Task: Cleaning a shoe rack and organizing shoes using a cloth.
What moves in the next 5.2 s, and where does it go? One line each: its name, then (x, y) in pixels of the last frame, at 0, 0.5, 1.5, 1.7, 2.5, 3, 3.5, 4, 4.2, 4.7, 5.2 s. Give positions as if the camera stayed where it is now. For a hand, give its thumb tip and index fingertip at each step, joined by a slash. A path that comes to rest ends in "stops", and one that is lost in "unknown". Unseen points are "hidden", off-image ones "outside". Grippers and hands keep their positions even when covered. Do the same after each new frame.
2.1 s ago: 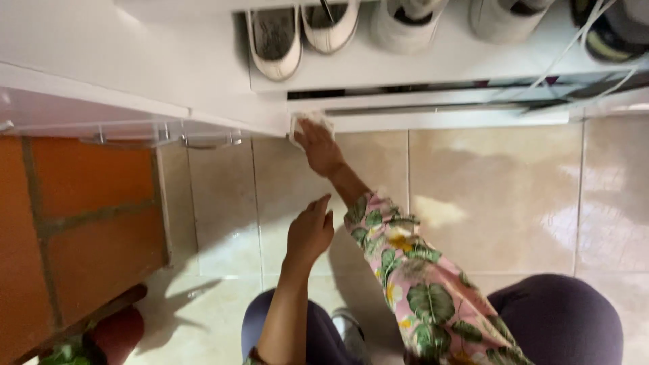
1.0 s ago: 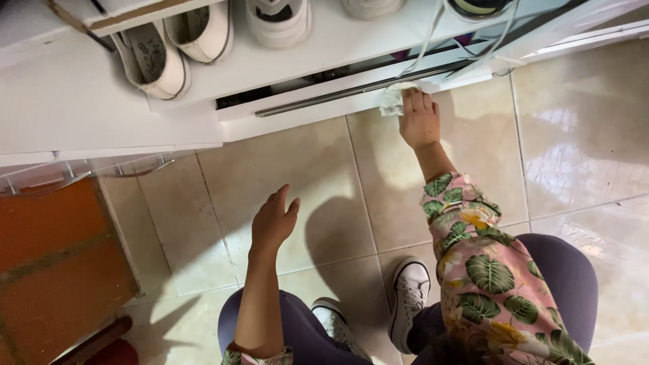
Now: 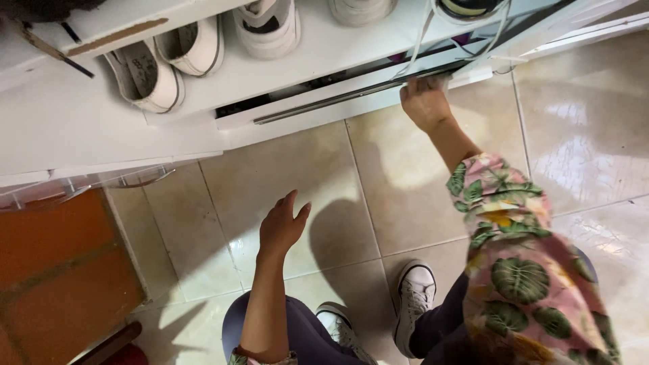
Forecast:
white cleaning cloth: (434, 79) (458, 47) (449, 66) (443, 71) (376, 98) (440, 68) (405, 92) (290, 112) (273, 111) (250, 115) (340, 106)
left hand: (308, 206)/(294, 191) (307, 206)/(291, 193) (313, 209)/(297, 196) (313, 209)/(298, 198) (313, 208)/(299, 192) (313, 208)/(298, 191) (311, 215)/(295, 199) (297, 222)/(280, 199) (291, 225)/(275, 203) (285, 229)/(268, 201) (283, 206)/(274, 193)
right hand: (410, 98)/(413, 92) (441, 60)/(450, 52) (418, 84)/(421, 83) (416, 85)/(416, 82) (346, 106)/(347, 103) (414, 92)/(420, 79) (385, 110)/(387, 95) (285, 131)/(277, 120) (269, 124)/(261, 116) (250, 128)/(245, 118) (330, 109)/(338, 102)

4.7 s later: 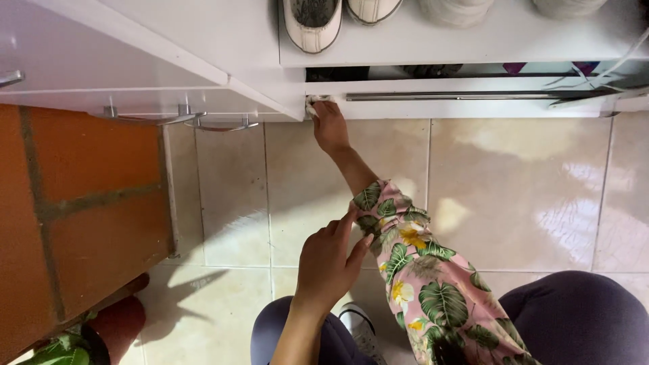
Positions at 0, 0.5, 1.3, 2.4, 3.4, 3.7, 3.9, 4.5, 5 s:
white cleaning cloth: (320, 103) (416, 117) (402, 86) (255, 29) outside outside outside outside outside
left hand: (368, 240)/(352, 204) (355, 212)/(344, 194) (348, 214)/(346, 197) (314, 198)/(314, 187) (39, 54)/(67, 42) (51, 64)/(54, 41) (65, 62)/(67, 42) (96, 37)/(116, 35) (111, 63)/(103, 45)
right hand: (316, 117)/(315, 106) (405, 117)/(414, 112) (390, 104)/(393, 84) (241, 62)/(250, 7) (43, 1)/outside outside outside outside outside

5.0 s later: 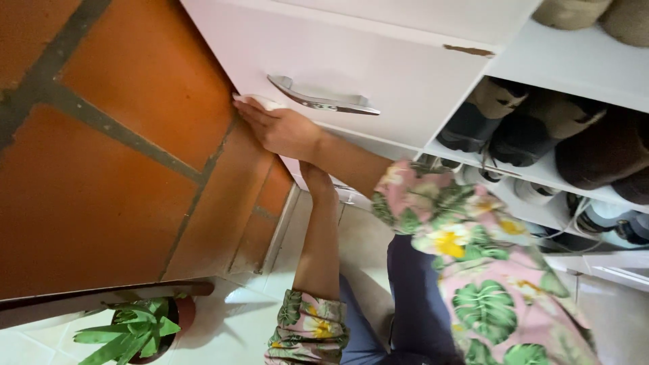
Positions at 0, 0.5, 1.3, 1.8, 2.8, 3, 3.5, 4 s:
white cleaning cloth: (260, 102) (410, 137) outside (442, 23) outside outside outside (455, 20)
left hand: (312, 149)/(308, 139) (316, 145)/(317, 140) (320, 146)/(324, 149) (317, 144)/(322, 145) (313, 139)/(321, 146) (313, 139)/(319, 144) (313, 141)/(296, 137) (348, 141)/(311, 121)
right hand: (273, 128)/(250, 109) (416, 158)/(385, 142) (225, 36)/outside (423, 72)/(390, 36) (425, 13)/outside outside outside (429, 55)/(413, 11)

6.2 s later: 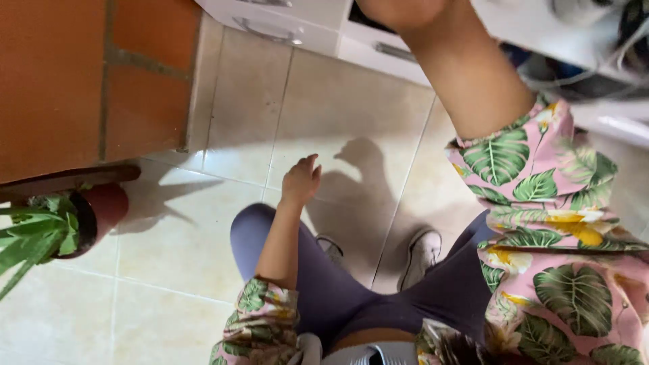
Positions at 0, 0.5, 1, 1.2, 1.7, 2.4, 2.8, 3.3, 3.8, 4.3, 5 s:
white cleaning cloth: hidden outside outside outside outside hidden outside (307, 27) outside hidden hidden
left hand: (319, 167)/(314, 155) (337, 165)/(325, 153) (342, 167)/(331, 154) (343, 168)/(333, 154) (342, 166)/(333, 153) (348, 160)/(339, 148) (352, 166)/(346, 151) (344, 167)/(337, 152) (288, 53)/(260, 17) unknown

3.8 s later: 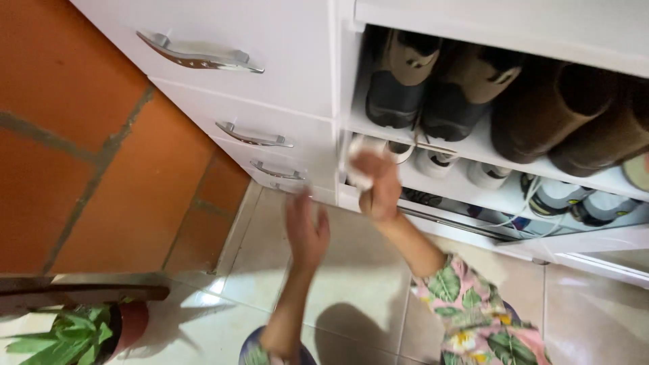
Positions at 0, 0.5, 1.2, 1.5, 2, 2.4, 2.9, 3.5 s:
white cleaning cloth: (365, 157) outside outside (331, 96) (328, 88) (338, 147) (340, 189) (346, 208)
left hand: (323, 210)/(309, 190) (242, 71)/(246, 78) (231, 83)/(239, 90) (227, 80)/(235, 88) (230, 77)/(234, 87) (230, 92)/(235, 97) (232, 99)/(236, 97) (230, 117)/(225, 110)
right hand: (367, 177)/(358, 165) outside outside (303, 113)/(328, 65) (304, 105)/(333, 53) (322, 155)/(337, 124) (333, 198)/(336, 184) (337, 211)/(348, 192)

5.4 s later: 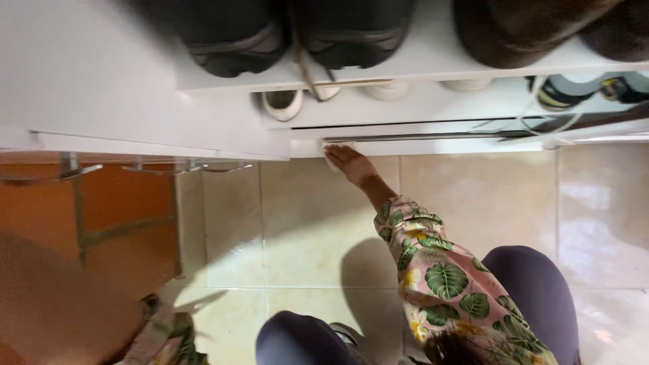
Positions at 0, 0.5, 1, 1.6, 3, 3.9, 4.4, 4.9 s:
white cleaning cloth: (333, 155) (356, 149) (448, 143) (394, 157) hidden hidden hidden hidden
right hand: (345, 162)/(326, 151) (378, 158)/(363, 149) (452, 152)/(446, 143) (411, 164)/(410, 162) outside unknown

